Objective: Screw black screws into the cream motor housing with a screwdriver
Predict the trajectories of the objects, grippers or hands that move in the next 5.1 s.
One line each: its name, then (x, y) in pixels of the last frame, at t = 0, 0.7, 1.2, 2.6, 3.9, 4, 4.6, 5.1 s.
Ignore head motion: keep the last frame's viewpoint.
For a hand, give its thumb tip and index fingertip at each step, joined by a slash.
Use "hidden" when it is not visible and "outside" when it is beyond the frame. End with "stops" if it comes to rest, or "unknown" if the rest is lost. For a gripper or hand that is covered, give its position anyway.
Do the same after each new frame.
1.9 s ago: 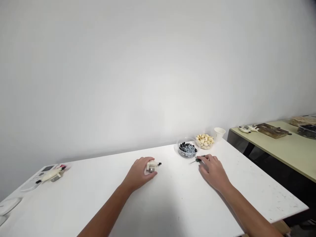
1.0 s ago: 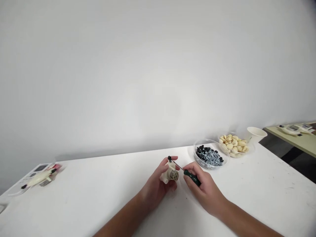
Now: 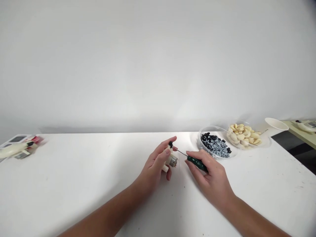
cream motor housing: (170, 159) (169, 161) (169, 161) (171, 164) (173, 169) (175, 173) (176, 172) (168, 159)
green-handled screwdriver: (191, 159) (194, 165) (193, 166) (196, 169) (208, 165) (205, 168) (205, 169) (202, 176)
left hand: (170, 147)/(176, 139) (179, 165)/(181, 160) (173, 166)/(179, 162) (172, 173)/(178, 168) (175, 181)/(178, 161) (176, 186)/(180, 165) (176, 182)/(179, 164) (172, 163)/(172, 159)
right hand: (190, 163)/(185, 156) (190, 166)/(187, 169) (191, 166)/(185, 166) (188, 172)/(188, 180) (191, 160)/(195, 164) (187, 165)/(186, 161) (189, 165)/(186, 162) (195, 163)/(197, 168)

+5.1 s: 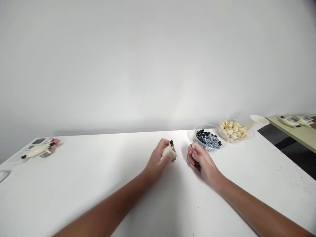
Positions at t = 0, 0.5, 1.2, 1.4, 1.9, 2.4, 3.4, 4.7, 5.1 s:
cream motor housing: (169, 151) (166, 150) (168, 153) (171, 152) (169, 148) (175, 149) (177, 150) (173, 149) (175, 148)
green-handled screwdriver: (197, 163) (191, 160) (188, 164) stops
left hand: (172, 154)/(172, 151) (173, 151)/(170, 146) (163, 146)/(170, 146) (167, 146)/(171, 144) (166, 141)/(167, 137) (175, 147)/(167, 142) (172, 148)/(170, 144) (172, 153)/(171, 141) (170, 153)/(170, 141)
right hand: (191, 153)/(193, 157) (186, 159)/(190, 166) (199, 144)/(196, 145) (211, 135)/(207, 136) (205, 138)/(201, 139) (216, 134)/(213, 133) (210, 145)/(209, 147) (211, 151)/(210, 152) (212, 150)/(212, 153)

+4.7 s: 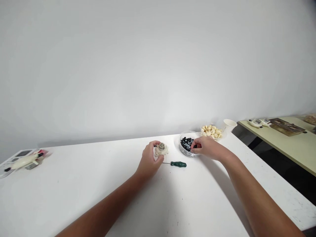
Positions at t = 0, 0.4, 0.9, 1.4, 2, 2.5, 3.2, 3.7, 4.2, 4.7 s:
small black screw: hidden hidden hidden hidden hidden (176, 145) (173, 150) (172, 153) (165, 155) (164, 154)
left hand: (161, 155)/(160, 144) (159, 156)/(159, 145) (159, 155)/(159, 145) (160, 154)/(161, 145) (159, 153)/(160, 146) (163, 156)/(160, 145) (167, 159)/(164, 167) (169, 158)/(169, 162) (167, 155)/(166, 161) (164, 151)/(164, 161)
right hand: (193, 151)/(193, 152) (194, 150)/(195, 153) (193, 149)/(194, 152) (188, 147)/(187, 147) (189, 148)/(190, 152) (177, 145)/(176, 147) (168, 154)/(167, 159) (173, 148)/(164, 151) (170, 154)/(163, 151) (165, 169)/(160, 170)

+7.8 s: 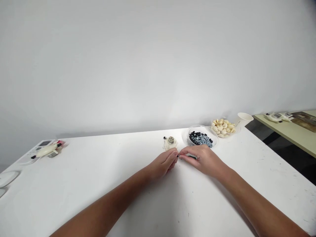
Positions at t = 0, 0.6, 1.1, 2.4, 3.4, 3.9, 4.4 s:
right hand: (182, 156)/(180, 159) (182, 157)/(183, 161) (181, 156)/(184, 163) (181, 155)/(181, 160) (180, 154)/(185, 162) (179, 153)/(186, 161) (180, 155)/(181, 161)

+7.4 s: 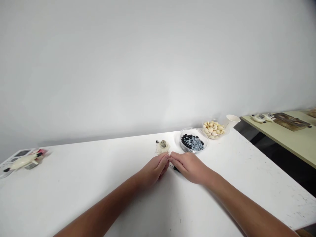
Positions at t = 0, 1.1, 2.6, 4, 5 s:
right hand: (171, 159)/(172, 166) (171, 159)/(178, 168) (172, 158)/(178, 168) (172, 157)/(172, 163) (172, 157)/(174, 163)

